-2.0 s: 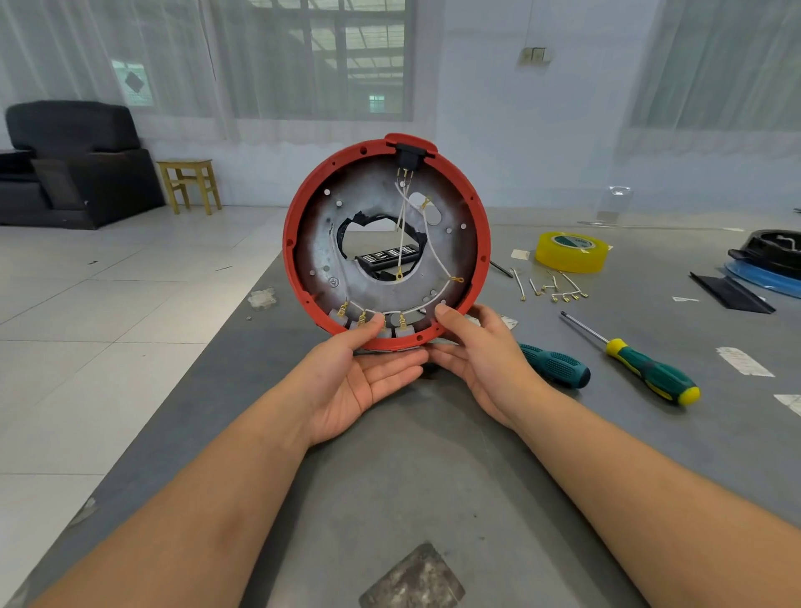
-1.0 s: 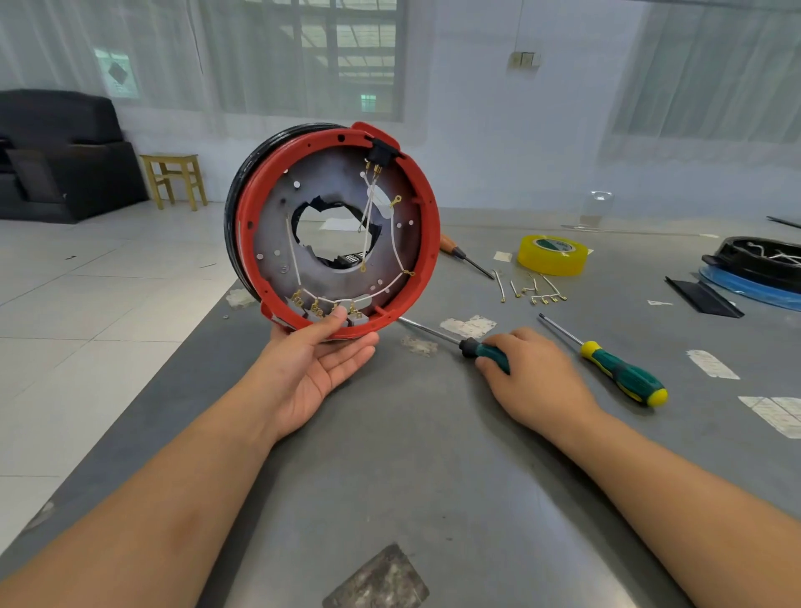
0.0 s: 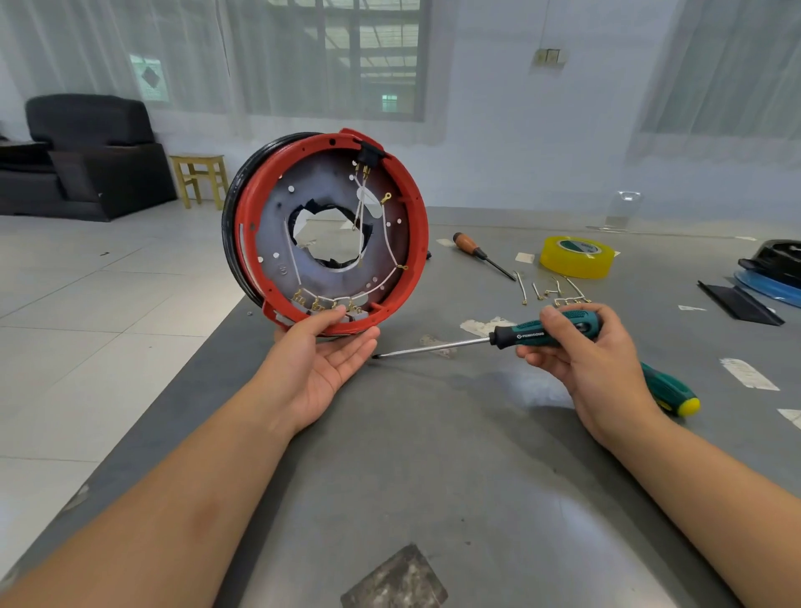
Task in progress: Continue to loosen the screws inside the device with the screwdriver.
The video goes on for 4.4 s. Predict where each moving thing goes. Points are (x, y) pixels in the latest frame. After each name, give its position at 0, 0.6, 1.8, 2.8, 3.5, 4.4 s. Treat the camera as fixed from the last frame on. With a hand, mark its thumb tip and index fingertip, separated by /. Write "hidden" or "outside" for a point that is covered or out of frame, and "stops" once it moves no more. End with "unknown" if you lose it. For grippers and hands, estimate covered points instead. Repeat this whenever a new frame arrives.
round red and black appliance housing: (327, 233) (366, 248) (372, 248) (352, 243) (361, 242) (351, 240)
teal and black screwdriver: (498, 337) (510, 322) (499, 333) (483, 334) (489, 333) (475, 362)
left hand: (350, 313)/(348, 312) (362, 331)/(365, 330) (371, 349)/(375, 346) (364, 338)/(371, 338) (367, 347)/(359, 335) (362, 343)/(371, 340)
right hand: (546, 310)/(559, 311) (558, 309)/(573, 305) (546, 330)/(549, 316) (535, 349)/(539, 321) (543, 335)/(546, 316) (508, 372)/(489, 342)

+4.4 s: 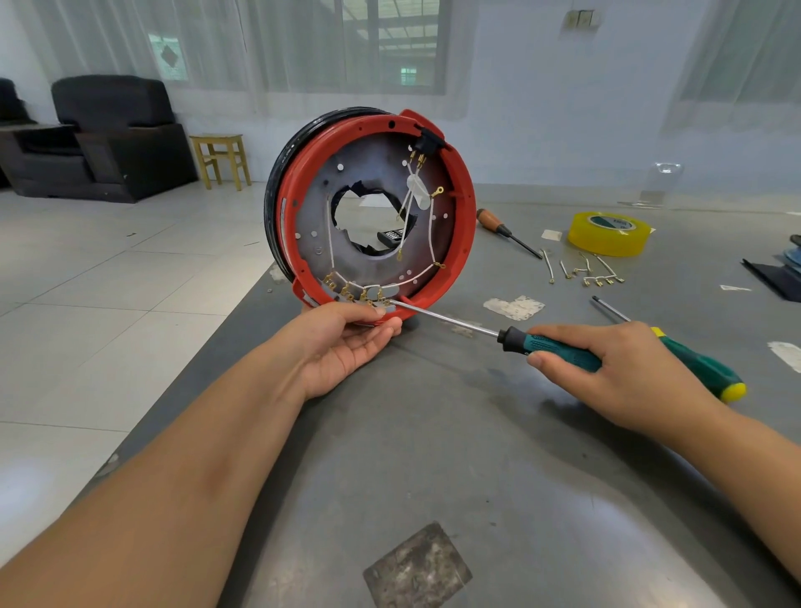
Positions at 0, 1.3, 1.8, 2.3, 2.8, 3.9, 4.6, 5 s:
round red and black appliance housing: (372, 214) (380, 210) (369, 206) (348, 204) (368, 206) (381, 210) (385, 208) (388, 208)
teal and black screwdriver: (507, 338) (513, 334) (505, 335) (493, 334) (513, 332) (521, 334) stops
right hand: (537, 352)/(516, 321) (547, 353)/(531, 329) (538, 348)/(520, 326) (522, 353)/(508, 331) (540, 345)/(535, 329) (556, 347)/(553, 330) (552, 345)/(549, 329) (549, 344)/(554, 335)

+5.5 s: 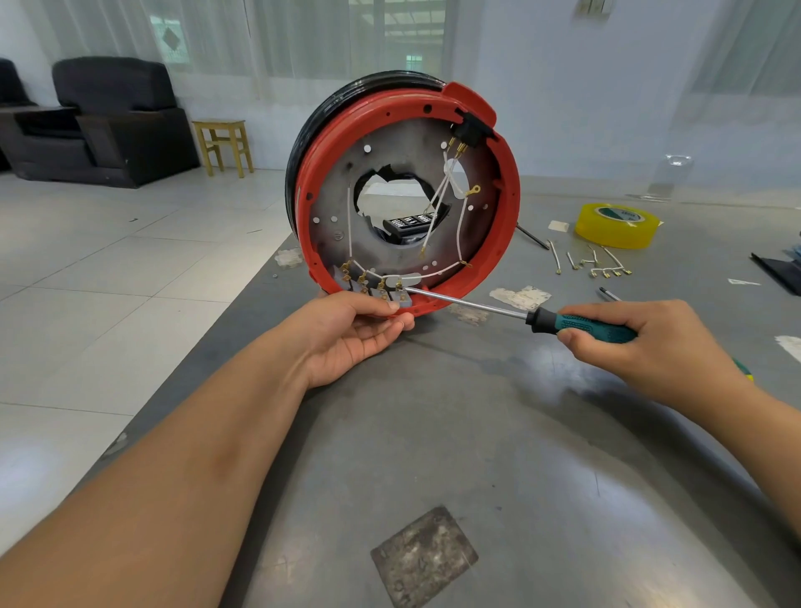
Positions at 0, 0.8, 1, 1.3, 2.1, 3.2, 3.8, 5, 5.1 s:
round red and black appliance housing: (403, 196) (394, 196) (402, 194) (405, 197) (398, 196) (400, 195) (397, 190) (374, 203) (371, 204)
teal and black screwdriver: (536, 318) (535, 321) (538, 322) (538, 323) (537, 320) (537, 322) (535, 319) (499, 344) (495, 344)
right hand: (564, 334)/(568, 325) (565, 338)/(560, 313) (568, 335)/(564, 323) (566, 338)/(563, 323) (571, 337)/(559, 308) (570, 337)/(554, 310) (565, 340)/(555, 312) (518, 361)/(503, 342) (510, 362)/(499, 347)

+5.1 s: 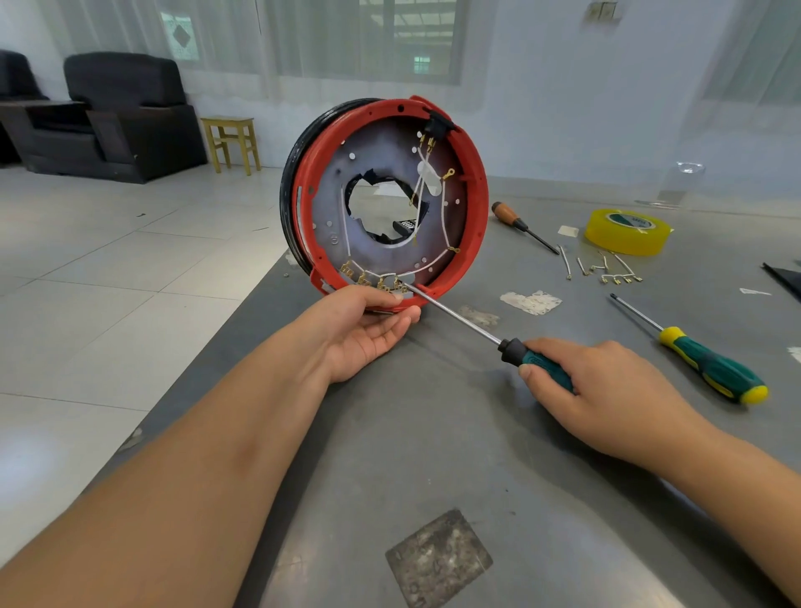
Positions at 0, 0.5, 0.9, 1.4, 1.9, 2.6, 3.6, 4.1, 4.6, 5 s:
round red and black appliance housing: (386, 206) (400, 208) (427, 218) (431, 219) (422, 218) stops
teal and black screwdriver: (508, 349) (541, 318) (558, 280) (544, 272) (538, 268) (595, 360) (574, 338) (565, 346) (564, 360) (560, 367)
left hand: (400, 308)/(407, 304) (408, 299)/(416, 301) (426, 311)/(436, 321) (420, 314)/(384, 330) (425, 323)/(404, 302) (420, 322)/(401, 308) (419, 325)/(400, 297) (417, 331)/(394, 318) (417, 329)/(394, 324) (414, 332)/(393, 326)
right hand: (524, 367)/(511, 351) (555, 347)/(548, 342) (482, 289)/(514, 301) (480, 299)/(493, 287) (479, 293)/(489, 285) (600, 379)/(591, 352) (574, 339)/(574, 339) (565, 349)/(566, 347) (562, 366)/(565, 361) (562, 377)/(560, 367)

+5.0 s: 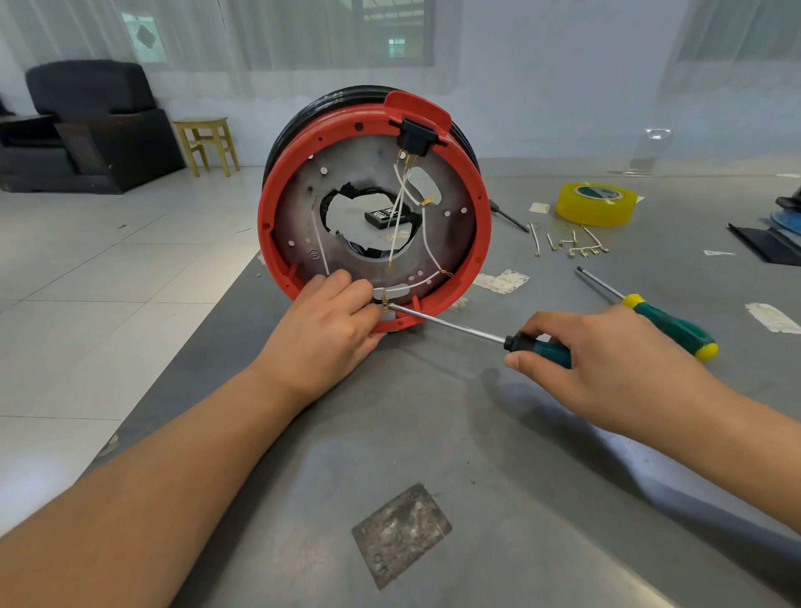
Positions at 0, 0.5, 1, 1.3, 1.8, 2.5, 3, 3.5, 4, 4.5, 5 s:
teal and black screwdriver: (513, 342) (512, 349) (513, 349) (512, 348) (517, 346) (512, 338) (513, 337) (507, 356) (503, 371) (516, 353) (516, 351)
right hand: (512, 352)/(516, 343) (510, 364)/(523, 349) (518, 372)/(522, 350) (513, 368)/(520, 348) (513, 354)/(523, 348) (502, 346)/(523, 338) (500, 345)/(518, 336) (498, 368)/(523, 356) (494, 389)/(530, 384) (510, 367)/(539, 352) (510, 365)/(526, 352)

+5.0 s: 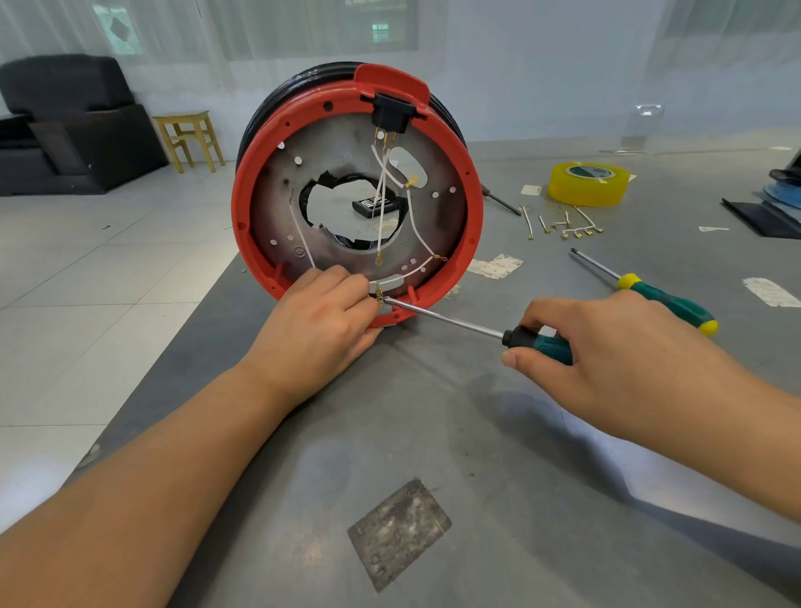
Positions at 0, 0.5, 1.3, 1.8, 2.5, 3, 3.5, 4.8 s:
round red and black appliance housing: (357, 197) (365, 196) (341, 196) (339, 197) (341, 196) (343, 197) (375, 193) (401, 192)
teal and black screwdriver: (512, 337) (512, 330) (498, 351) (521, 333) (495, 240) (469, 237) (496, 228) (522, 222)
left hand: (380, 311)/(358, 308) (381, 310)/(361, 312) (373, 315)/(353, 311) (368, 318)/(350, 309) (376, 312)/(355, 308) (387, 310)/(355, 303) (373, 322)/(351, 278) (357, 268)/(369, 318)
right hand: (506, 353)/(522, 338) (498, 337)/(523, 331) (488, 367)/(526, 358) (517, 352)/(536, 337) (418, 267)/(457, 257) (401, 263)/(410, 262) (434, 243)/(440, 247) (469, 231)/(475, 236)

